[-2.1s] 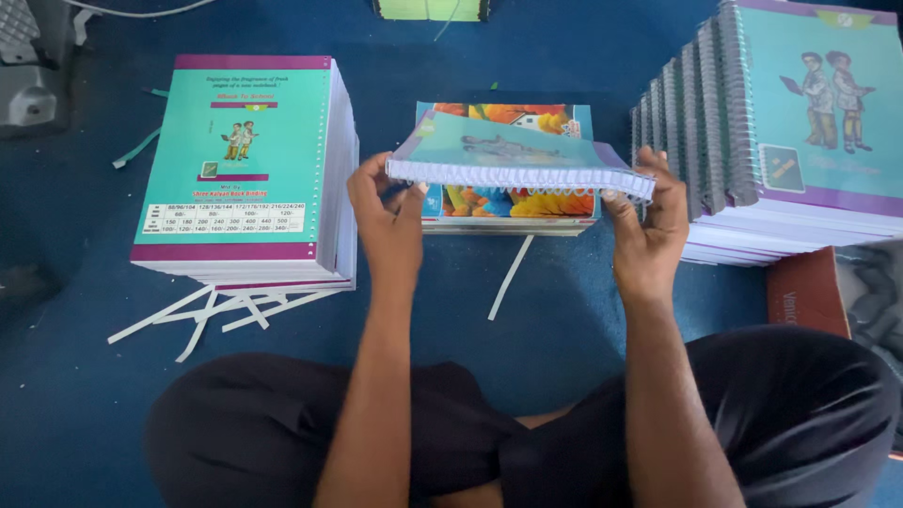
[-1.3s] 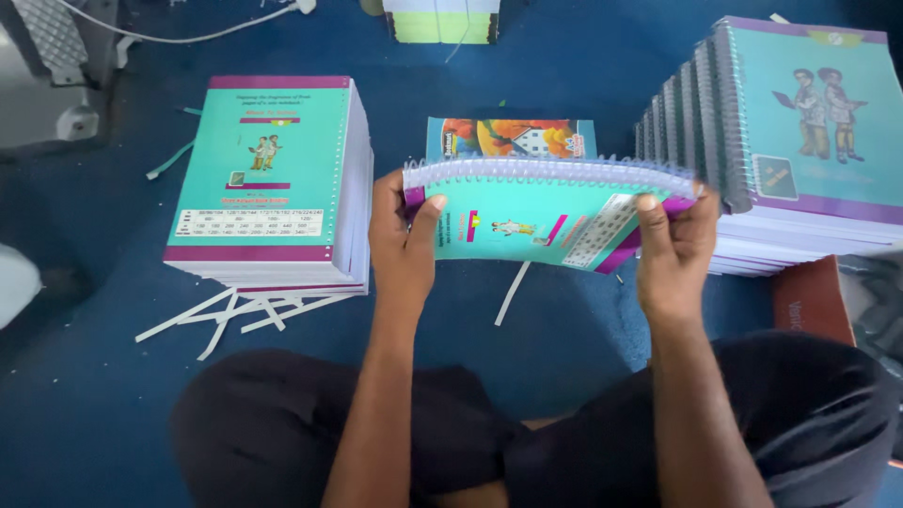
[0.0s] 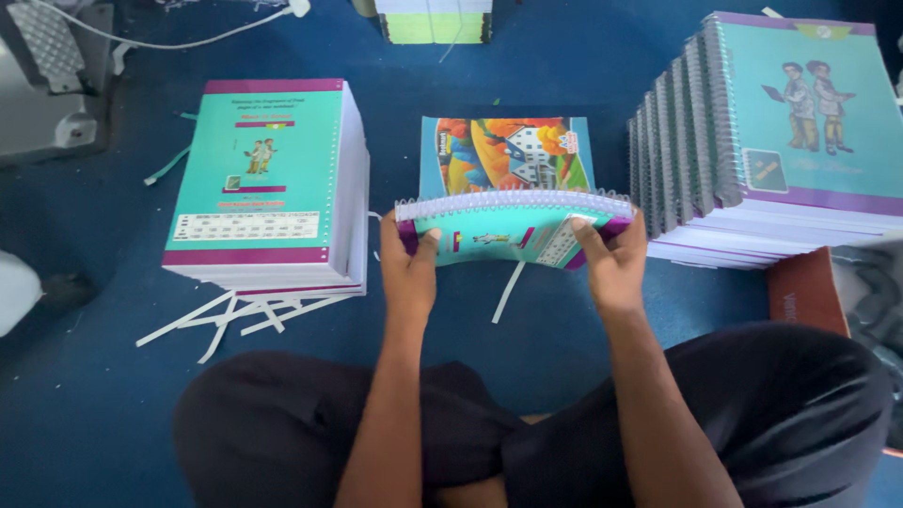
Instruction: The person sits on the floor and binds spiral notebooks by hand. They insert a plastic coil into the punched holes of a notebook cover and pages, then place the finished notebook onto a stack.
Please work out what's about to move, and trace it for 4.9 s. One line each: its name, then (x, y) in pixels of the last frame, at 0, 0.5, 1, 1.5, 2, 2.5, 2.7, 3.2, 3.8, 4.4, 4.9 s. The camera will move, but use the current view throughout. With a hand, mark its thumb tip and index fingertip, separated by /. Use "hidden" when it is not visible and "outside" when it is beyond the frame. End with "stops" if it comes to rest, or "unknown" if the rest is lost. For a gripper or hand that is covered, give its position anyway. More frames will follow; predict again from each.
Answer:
left hand: (435, 233)/(414, 209) (429, 237)/(398, 189) (551, 219)/(574, 174) (620, 214)/(638, 176) (617, 202)/(621, 188) (616, 201)/(624, 193) (614, 205)/(623, 193) (612, 200)/(621, 187) (622, 213)/(632, 195) (622, 198)/(632, 190) (619, 205)/(625, 201)
right hand: (578, 222)/(597, 205) (592, 226)/(610, 194) (603, 220)/(608, 201) (630, 219)/(625, 195) (633, 212)/(626, 205) (635, 210)/(624, 204) (636, 209)/(625, 207) (631, 207)/(621, 205) (641, 200)/(634, 197) (639, 189)/(627, 187) (639, 187)/(621, 179)

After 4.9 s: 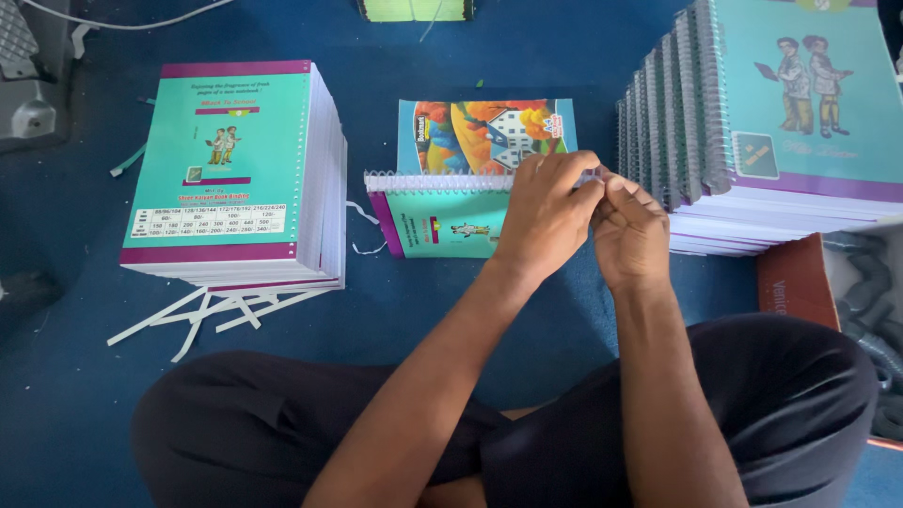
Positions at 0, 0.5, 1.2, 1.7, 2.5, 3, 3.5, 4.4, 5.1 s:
teal spiral-bound notebook: (478, 214) (478, 209) (481, 211) (481, 211) (476, 212) (486, 215) (488, 210) (484, 219) (444, 225)
left hand: (593, 196)/(598, 192) (592, 190)/(603, 163) (589, 192)/(585, 175) (587, 189)/(582, 176) (567, 200)/(578, 143) (414, 217)/(365, 158) (407, 209)/(387, 186) (400, 231)/(377, 221) (394, 177)/(405, 206)
right hand: (615, 176)/(597, 168) (617, 177)/(608, 175) (612, 175)/(608, 176) (608, 177)/(599, 174) (586, 206)/(586, 161) (559, 210)/(583, 182) (562, 206)/(584, 185) (546, 235)/(558, 207) (501, 246)/(527, 244)

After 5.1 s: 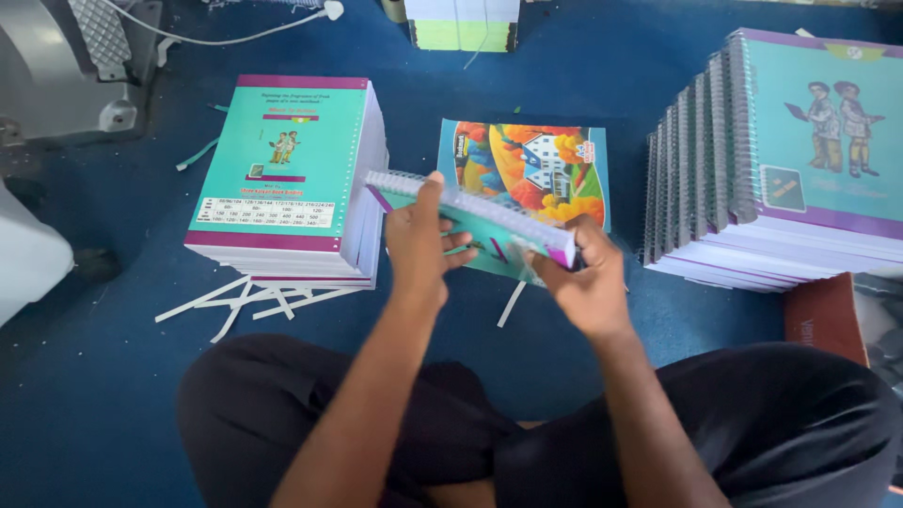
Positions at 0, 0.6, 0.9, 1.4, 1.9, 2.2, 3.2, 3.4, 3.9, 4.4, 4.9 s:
teal spiral-bound notebook: (477, 229) (432, 227) (429, 195) (453, 191) (506, 230) (493, 234) stops
left hand: (435, 180)/(441, 209) (430, 168)/(416, 185) (448, 152)/(393, 122) (460, 176)/(473, 113) (513, 220)/(540, 191) (518, 216)/(538, 194) (610, 228)/(611, 210) (607, 231)/(604, 215) (608, 225)/(608, 209) (607, 225)/(604, 209) (603, 224)/(598, 207)
right hand: (530, 252)/(556, 251) (468, 301)/(489, 288) (428, 334)/(458, 286) (513, 252)/(563, 208) (563, 238)/(582, 213) (558, 245)/(582, 218) (630, 236)/(623, 223) (629, 233)/(616, 225) (634, 225)/(619, 221) (623, 225)/(615, 222) (617, 225)/(607, 224)

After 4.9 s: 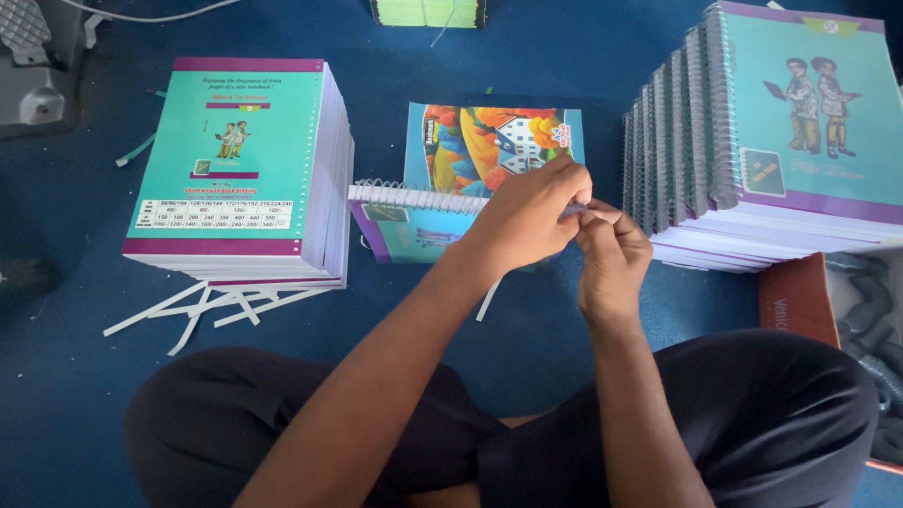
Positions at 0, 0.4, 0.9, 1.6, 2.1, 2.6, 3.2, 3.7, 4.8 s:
teal spiral-bound notebook: (461, 227) (464, 228) (464, 224) (465, 223) (465, 224) (465, 222) (472, 228) (488, 220) (473, 229)
left hand: (578, 217)/(573, 200) (581, 223)/(581, 220) (579, 218)/(590, 204) (583, 213)/(584, 195) (577, 214)/(576, 193) (547, 219)/(555, 168) (402, 225)/(369, 174) (408, 222)/(397, 206) (395, 241)/(399, 210)
right hand: (592, 216)/(582, 214) (603, 214)/(592, 212) (604, 202)/(587, 197) (601, 199)/(590, 198) (599, 201)/(594, 203) (580, 227)/(575, 185) (543, 227)/(563, 200) (564, 221)/(583, 205) (490, 233)/(492, 192)

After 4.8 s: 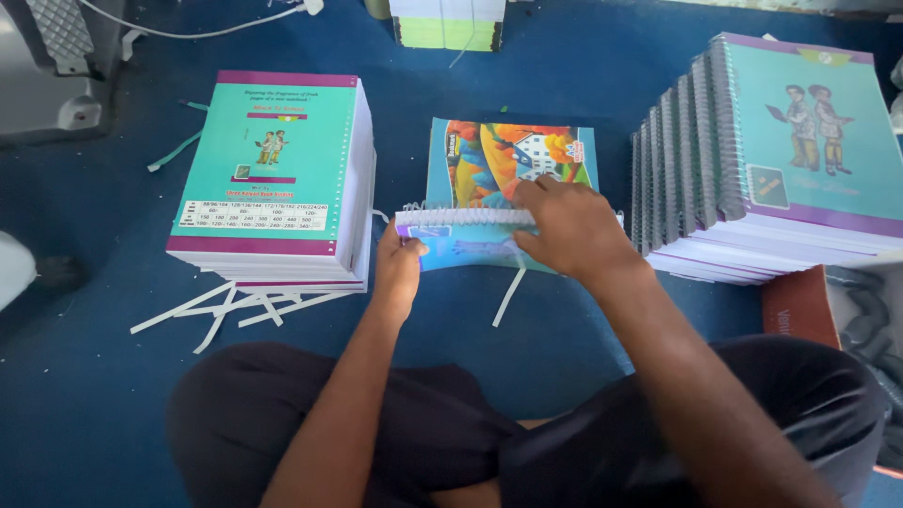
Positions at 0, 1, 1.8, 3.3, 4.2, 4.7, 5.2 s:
teal spiral-bound notebook: (501, 236) (558, 183) (798, 119) (825, 134) (815, 133) (810, 124) (810, 124)
left hand: (422, 247)/(426, 218) (458, 212)/(412, 196) (760, 127)/(744, 134) (782, 119)/(766, 125) (779, 137)/(761, 141) (757, 124)/(736, 136) (568, 164)/(553, 172)
right hand: (520, 238)/(523, 199) (611, 169)/(614, 145) outside outside outside outside (683, 115)/(681, 105)

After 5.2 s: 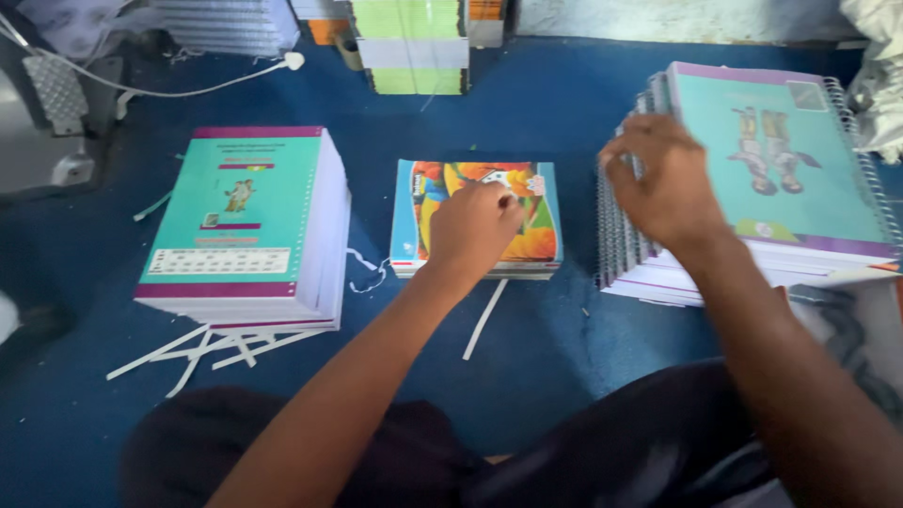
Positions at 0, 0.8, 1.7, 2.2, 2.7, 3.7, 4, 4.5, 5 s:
left hand: (515, 206)/(504, 213) (430, 294)/(425, 280) (379, 234)/(376, 208) (321, 215)/(286, 189) (300, 224)/(288, 209) (302, 224)/(287, 208) (313, 225)/(285, 208) (305, 214)/(277, 198) (302, 211)/(272, 194)
right hand: (613, 160)/(611, 151) (461, 295)/(458, 287) (465, 290)/(460, 270) (468, 285)/(460, 264) (469, 284)/(463, 263) (471, 284)/(465, 261) (468, 283)/(460, 260) (412, 259)/(405, 236) (344, 198)/(344, 174)

